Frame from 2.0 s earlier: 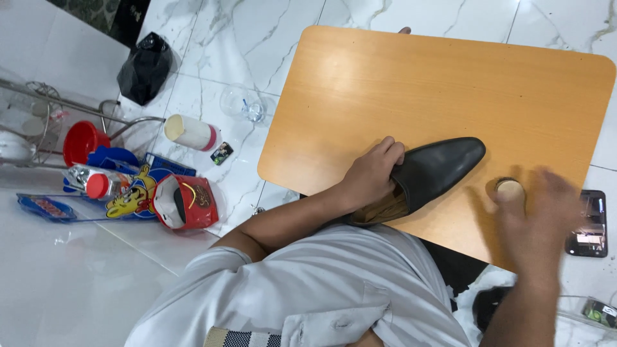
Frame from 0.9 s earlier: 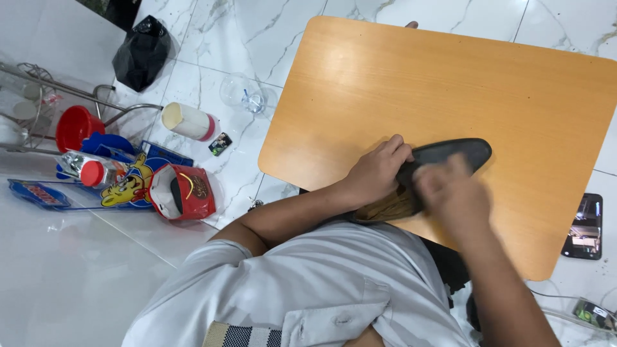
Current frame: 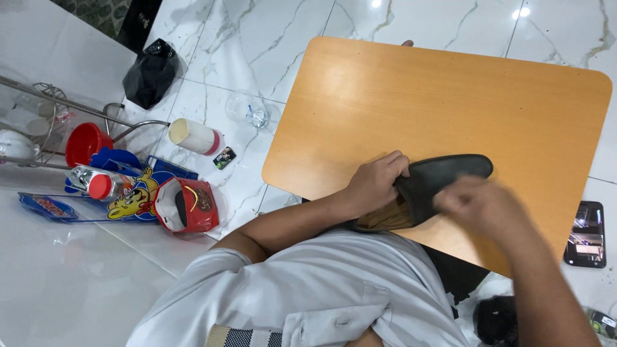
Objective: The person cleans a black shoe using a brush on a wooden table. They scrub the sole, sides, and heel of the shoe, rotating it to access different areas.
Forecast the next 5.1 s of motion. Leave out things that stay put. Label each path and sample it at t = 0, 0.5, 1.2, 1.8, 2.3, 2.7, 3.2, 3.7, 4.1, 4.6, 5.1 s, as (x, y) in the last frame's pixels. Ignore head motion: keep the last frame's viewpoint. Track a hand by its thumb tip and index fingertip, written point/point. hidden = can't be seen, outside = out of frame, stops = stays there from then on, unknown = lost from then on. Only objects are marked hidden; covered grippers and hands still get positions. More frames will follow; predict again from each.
small round wooden shoe brush: (448, 175) (478, 165) (450, 194) (473, 169) (500, 163) (522, 189) (441, 197) (467, 192) (476, 190) (417, 207) (464, 197)
left hand: (397, 183)/(402, 175) (395, 179)/(401, 174) (402, 188)/(408, 179) (402, 183)/(413, 176) (398, 184)/(407, 178) (397, 184)/(407, 175) (398, 184)/(408, 174) (394, 191)/(397, 168) (369, 185)/(377, 178) (372, 197)/(381, 188) (374, 209)/(381, 197)
right hand: (445, 199)/(451, 201) (473, 169)/(480, 175) (450, 191)/(469, 204) (487, 161)/(492, 184) (513, 159)/(512, 175) (545, 183)/(542, 192) (457, 189)/(460, 207) (475, 191)/(478, 211) (479, 192)/(485, 209) (432, 197)/(439, 213) (473, 192)/(477, 210)

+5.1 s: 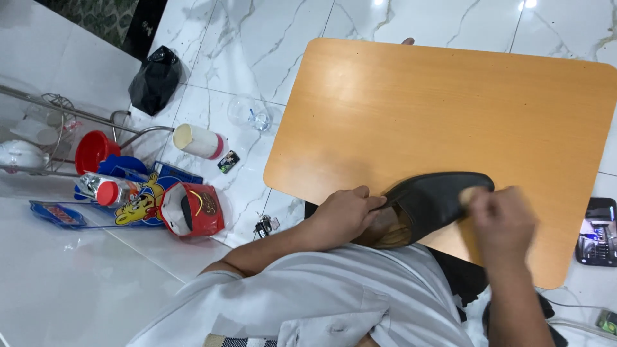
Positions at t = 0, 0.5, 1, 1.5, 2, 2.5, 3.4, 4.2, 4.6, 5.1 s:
black leather shoe: (418, 206) (415, 196) (419, 147) (400, 155) (403, 152) (415, 191) (415, 188) (426, 178) (421, 191) (433, 185)
small round wooden shoe brush: (469, 198) (435, 206) (476, 193) (439, 200) (465, 190) (477, 183) (503, 186) (458, 187) (496, 183) (470, 178)
left hand: (375, 213)/(383, 201) (403, 200)/(436, 166) (401, 152)/(430, 119) (384, 163)/(398, 115) (399, 164)/(402, 126) (426, 226)/(405, 149) (400, 204)/(435, 176) (427, 201)/(450, 192) (398, 198)/(436, 178) (417, 185)/(423, 169)
right hand: (477, 193)/(482, 211) (452, 199)/(457, 211) (485, 187)/(488, 198) (431, 201)/(453, 193) (439, 188)/(465, 181) (453, 174)/(483, 164) (515, 177)/(508, 186) (460, 189)/(476, 175) (488, 184)/(499, 173) (475, 185)/(485, 173)

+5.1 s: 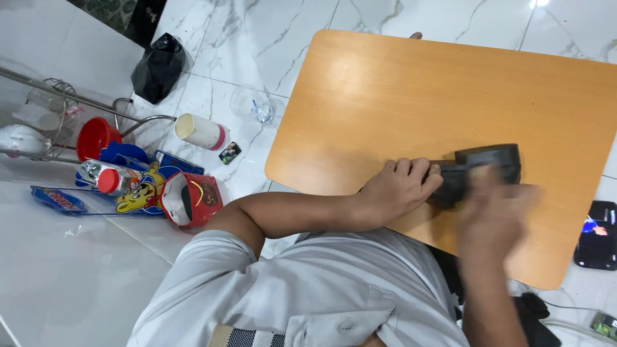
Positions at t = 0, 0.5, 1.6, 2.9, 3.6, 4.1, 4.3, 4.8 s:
black leather shoe: (442, 179) (446, 179) (450, 169) (453, 173) (455, 172) (458, 168) (457, 166) (453, 171)
small round wooden shoe brush: (479, 174) (503, 169) (469, 169) (483, 173) (503, 172) (449, 178) (454, 176) (464, 173)
left hand: (425, 179)/(432, 163) (433, 196)/(431, 171) (437, 187)/(459, 166) (442, 191)/(460, 171) (446, 194)/(479, 167) (435, 183)/(435, 173) (440, 186)/(439, 172) (440, 187)/(449, 171)
right hand: (483, 181)/(494, 170) (496, 178)/(495, 162) (474, 172)/(479, 159) (488, 176)/(492, 168) (497, 177)/(501, 171) (457, 184)/(462, 171) (464, 184)/(468, 172) (464, 180)/(470, 166)

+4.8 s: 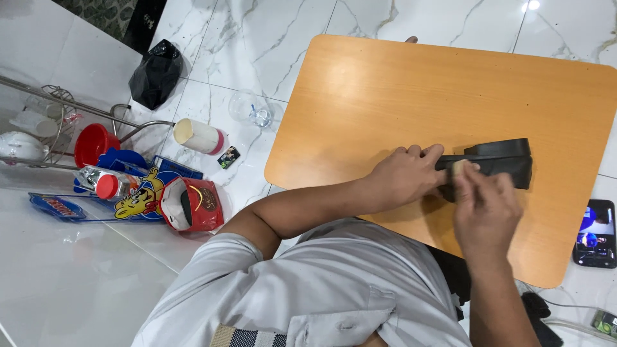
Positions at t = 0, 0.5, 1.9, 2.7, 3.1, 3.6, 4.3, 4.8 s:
small round wooden shoe brush: (458, 172) (462, 170) (390, 189) (422, 177) (484, 156) (464, 163) (473, 171) (531, 149)
left hand: (435, 186)/(444, 170) (435, 185)/(443, 169) (441, 192)/(474, 158) (434, 187)/(468, 161) (441, 194)/(469, 167) (434, 190)/(453, 169) (436, 189)/(453, 172) (442, 194)/(469, 168)
right hand: (458, 178)/(464, 164) (463, 177)/(467, 166) (381, 199)/(383, 183) (419, 186)/(425, 171) (490, 160)/(495, 153) (466, 168)/(472, 157) (469, 177)/(474, 167) (529, 154)/(534, 150)

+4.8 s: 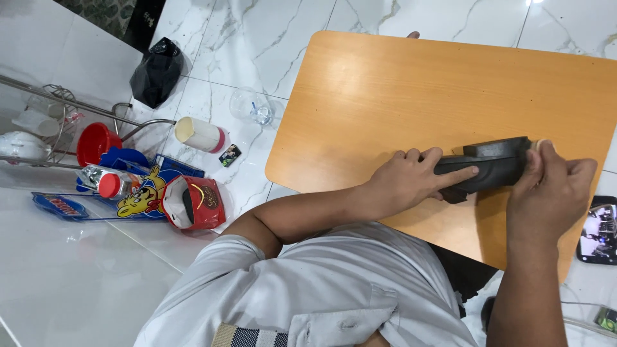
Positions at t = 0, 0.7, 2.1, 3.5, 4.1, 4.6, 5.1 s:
black leather shoe: (453, 172) (456, 178) (448, 164) (429, 137) (437, 142) (432, 133) (431, 139)
small round wooden shoe brush: (536, 148) (507, 157) (533, 174) (463, 157) (406, 179) (433, 176) (427, 182)
left hand: (446, 193)/(474, 168) (443, 196)/(437, 165) (425, 186)/(414, 155) (404, 142)/(401, 131) (411, 150)/(410, 129) (423, 180)/(453, 125) (443, 156)/(438, 130)
right hand: (534, 153)/(540, 149) (500, 164)/(502, 156) (539, 168)/(536, 163) (437, 170)/(445, 175) (402, 193)/(400, 184) (423, 190)/(429, 177) (420, 190)/(435, 186)

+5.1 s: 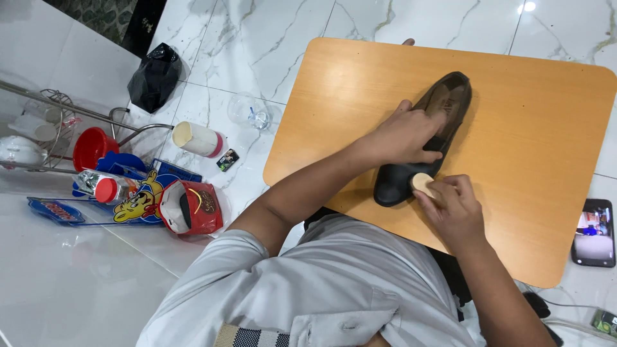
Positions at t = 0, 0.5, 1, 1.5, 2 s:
small round wooden shoe brush: (422, 184) (396, 201) (425, 166) (382, 178) (389, 196)
left hand: (438, 158)/(432, 133) (440, 154)/(416, 148) (442, 148)/(412, 147) (433, 140)/(427, 153) (434, 140)/(437, 147)
right hand: (415, 191)/(430, 187) (398, 208)/(412, 205) (412, 185)/(427, 184) (384, 189)/(393, 181) (393, 211)/(403, 204)

